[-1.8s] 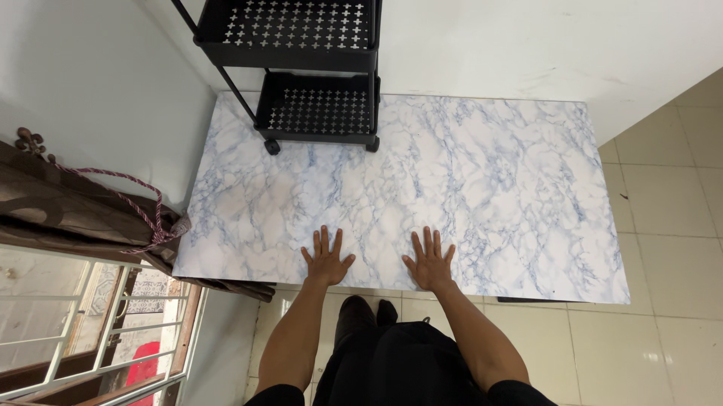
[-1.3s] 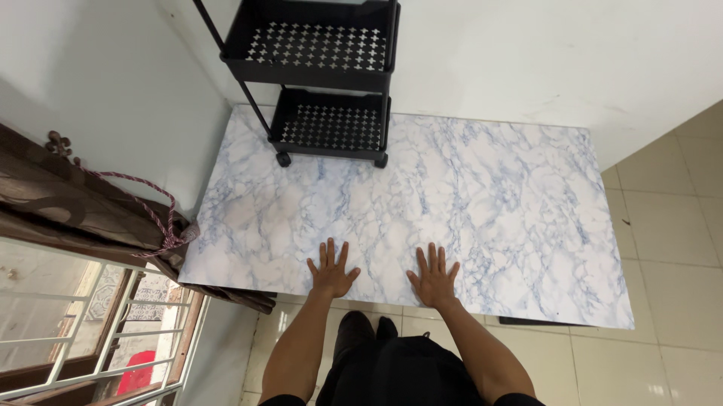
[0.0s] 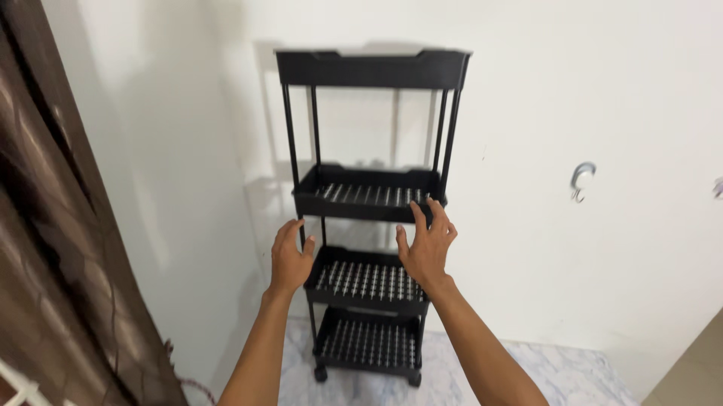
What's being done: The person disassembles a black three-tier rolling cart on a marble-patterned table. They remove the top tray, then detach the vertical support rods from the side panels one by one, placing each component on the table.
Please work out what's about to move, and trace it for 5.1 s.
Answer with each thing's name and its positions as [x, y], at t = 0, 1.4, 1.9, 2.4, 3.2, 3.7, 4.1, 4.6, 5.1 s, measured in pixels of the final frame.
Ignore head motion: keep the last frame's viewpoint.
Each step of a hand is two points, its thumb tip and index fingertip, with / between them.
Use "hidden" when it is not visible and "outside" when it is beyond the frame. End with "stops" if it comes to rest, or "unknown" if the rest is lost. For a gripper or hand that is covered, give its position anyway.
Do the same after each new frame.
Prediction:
black tiered rolling cart: [369, 231] [375, 240] [378, 244] [377, 254] [383, 259] [386, 260] [395, 264] [388, 269] [394, 267]
left hand: [312, 237]/[303, 221] [328, 222]/[317, 200] [332, 233]/[322, 205] [336, 244]/[326, 215] [352, 256]/[326, 230] [351, 252]/[351, 237] [323, 217]/[315, 208] [333, 224]/[332, 216] [337, 244]/[335, 229]
right hand: [401, 227]/[415, 204] [422, 221]/[430, 200] [432, 222]/[438, 198] [434, 233]/[442, 205] [399, 240]/[423, 212] [404, 246]/[424, 216] [361, 263]/[407, 226] [383, 267]/[405, 228] [419, 260]/[442, 211]

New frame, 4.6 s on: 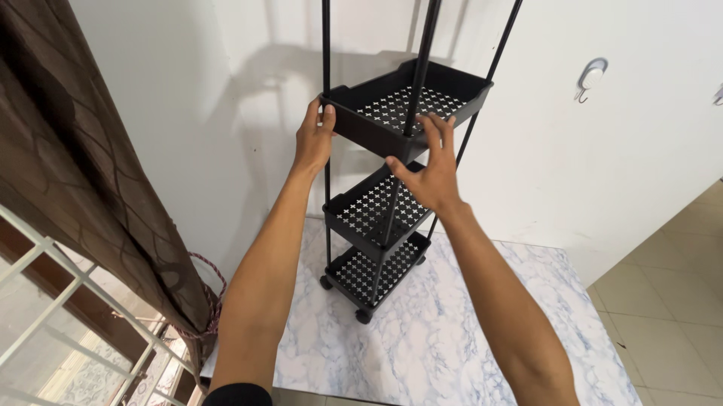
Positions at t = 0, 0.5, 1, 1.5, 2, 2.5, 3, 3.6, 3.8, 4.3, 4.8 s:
black tiered rolling cart: [392, 164] [399, 162] [397, 170] [393, 176] [389, 182] [397, 184] [405, 187] [411, 177] [411, 189] [411, 227] [419, 253]
left hand: [332, 105]/[329, 96] [337, 131]/[335, 113] [348, 147]/[340, 124] [354, 152]/[339, 127] [378, 152]/[353, 118] [396, 159]/[366, 130] [402, 151]/[377, 126] [363, 135]/[352, 141] [348, 159]/[341, 163] [345, 218]/[341, 226] [352, 248]/[352, 257]
right hand: [389, 161]/[419, 119] [430, 158]/[466, 102] [449, 148]/[471, 110] [438, 196]/[452, 175] [412, 260]/[412, 259] [424, 235]/[428, 231] [441, 232]/[438, 236] [474, 193]/[474, 190] [477, 186]/[478, 182] [468, 197]/[469, 190] [464, 217]/[463, 212]

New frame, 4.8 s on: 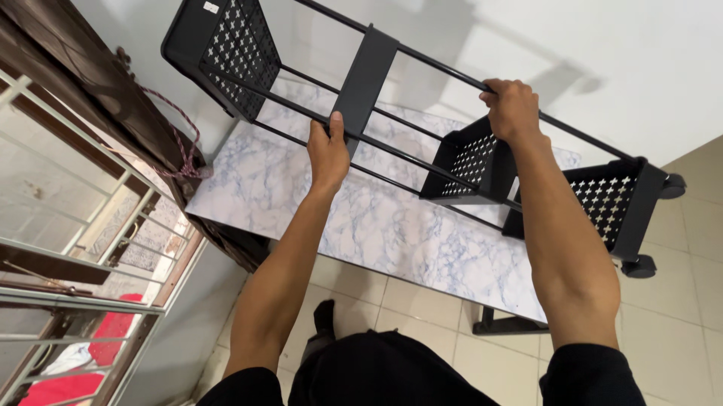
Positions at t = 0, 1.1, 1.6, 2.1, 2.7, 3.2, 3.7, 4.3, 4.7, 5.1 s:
black tiered rolling cart: [416, 130] [425, 152] [426, 155] [425, 150] [447, 148] [458, 153] [468, 162] [470, 159] [457, 158] [457, 158]
left hand: [336, 112]/[337, 124] [349, 137]/[351, 151] [354, 142]/[354, 155] [353, 139]/[348, 147] [382, 151]/[382, 117] [405, 162]/[401, 127] [422, 168]/[418, 132] [384, 148]/[386, 131] [268, 123]/[265, 114] [279, 102]/[280, 100]
right hand: [483, 93]/[483, 86] [477, 114]/[475, 111] [474, 117]/[474, 115] [486, 137]/[497, 121] [498, 169]/[528, 154] [525, 174]/[552, 159] [544, 175]/[569, 159] [514, 150]/[529, 137] [347, 123]/[347, 120] [304, 133]/[310, 126]

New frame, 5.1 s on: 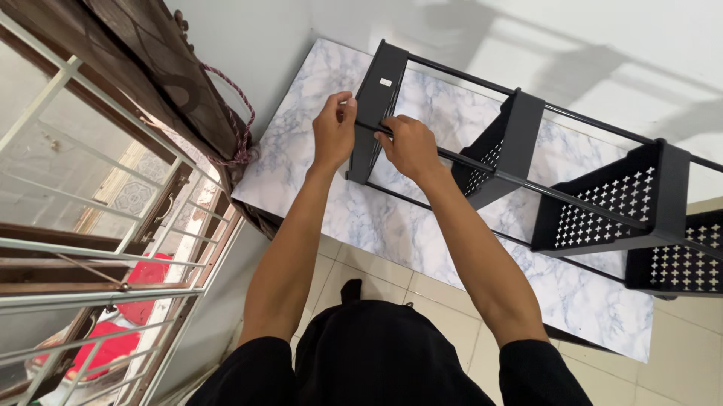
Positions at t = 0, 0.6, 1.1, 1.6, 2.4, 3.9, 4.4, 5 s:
black tiered rolling cart: [551, 178] [543, 170] [546, 163] [547, 164] [544, 164] [551, 161] [562, 165] [560, 166]
left hand: [353, 100]/[351, 95] [360, 89]/[359, 107] [357, 85]/[355, 113] [357, 84]/[356, 111] [356, 80]/[355, 108] [358, 85]/[359, 106] [362, 84]/[357, 78] [381, 69]/[372, 58]
right hand: [377, 135]/[383, 127] [371, 132]/[386, 130] [370, 130]/[389, 129] [368, 129]/[391, 132] [367, 128]/[394, 133] [371, 135]/[390, 133] [405, 103]/[414, 108] [414, 79]/[424, 84]

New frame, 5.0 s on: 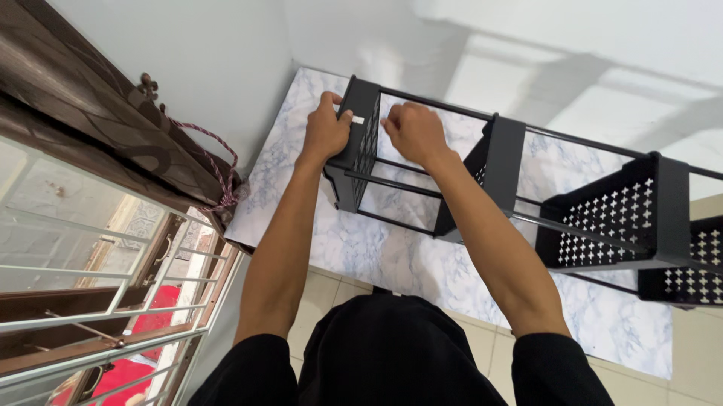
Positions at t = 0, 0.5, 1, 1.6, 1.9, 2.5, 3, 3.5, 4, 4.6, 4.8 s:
black tiered rolling cart: [540, 201] [546, 198] [540, 203] [538, 207] [537, 205] [526, 217] [515, 206] [514, 197] stops
left hand: [349, 111]/[339, 100] [331, 171]/[334, 170] [344, 197]/[337, 185] [332, 203]/[332, 203] [329, 198]/[332, 197] [314, 175]/[318, 180] [315, 176]/[321, 171] [326, 165]/[330, 161] [334, 165]/[334, 154] [321, 187]/[321, 202] [321, 185]/[324, 201]
right hand: [382, 121]/[393, 124] [503, 200]/[508, 209] [443, 225]/[486, 218] [450, 228]/[479, 227] [453, 222]/[485, 221] [450, 199]/[486, 200] [448, 184]/[478, 184] [450, 169]/[472, 181] [453, 169]/[483, 173] [356, 212]/[358, 201] [343, 225]/[345, 213]

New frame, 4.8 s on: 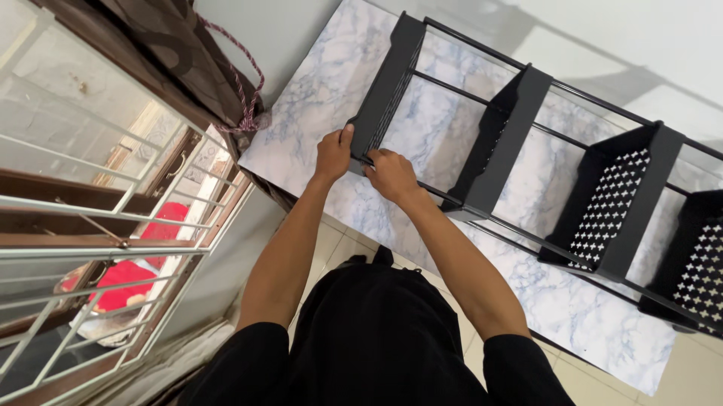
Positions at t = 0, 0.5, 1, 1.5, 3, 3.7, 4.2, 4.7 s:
left hand: [350, 124]/[349, 143] [352, 120]/[353, 141] [352, 122]/[354, 139] [352, 119]/[354, 139] [351, 118]/[353, 136] [355, 121]/[355, 139] [361, 125]/[360, 141] [365, 171]/[358, 153]
right hand: [364, 169]/[369, 158] [365, 162]/[376, 160] [366, 162]/[380, 165] [367, 160]/[381, 162] [363, 163]/[379, 166] [408, 187]/[416, 168] [452, 220]/[488, 218] [457, 205]/[491, 211]

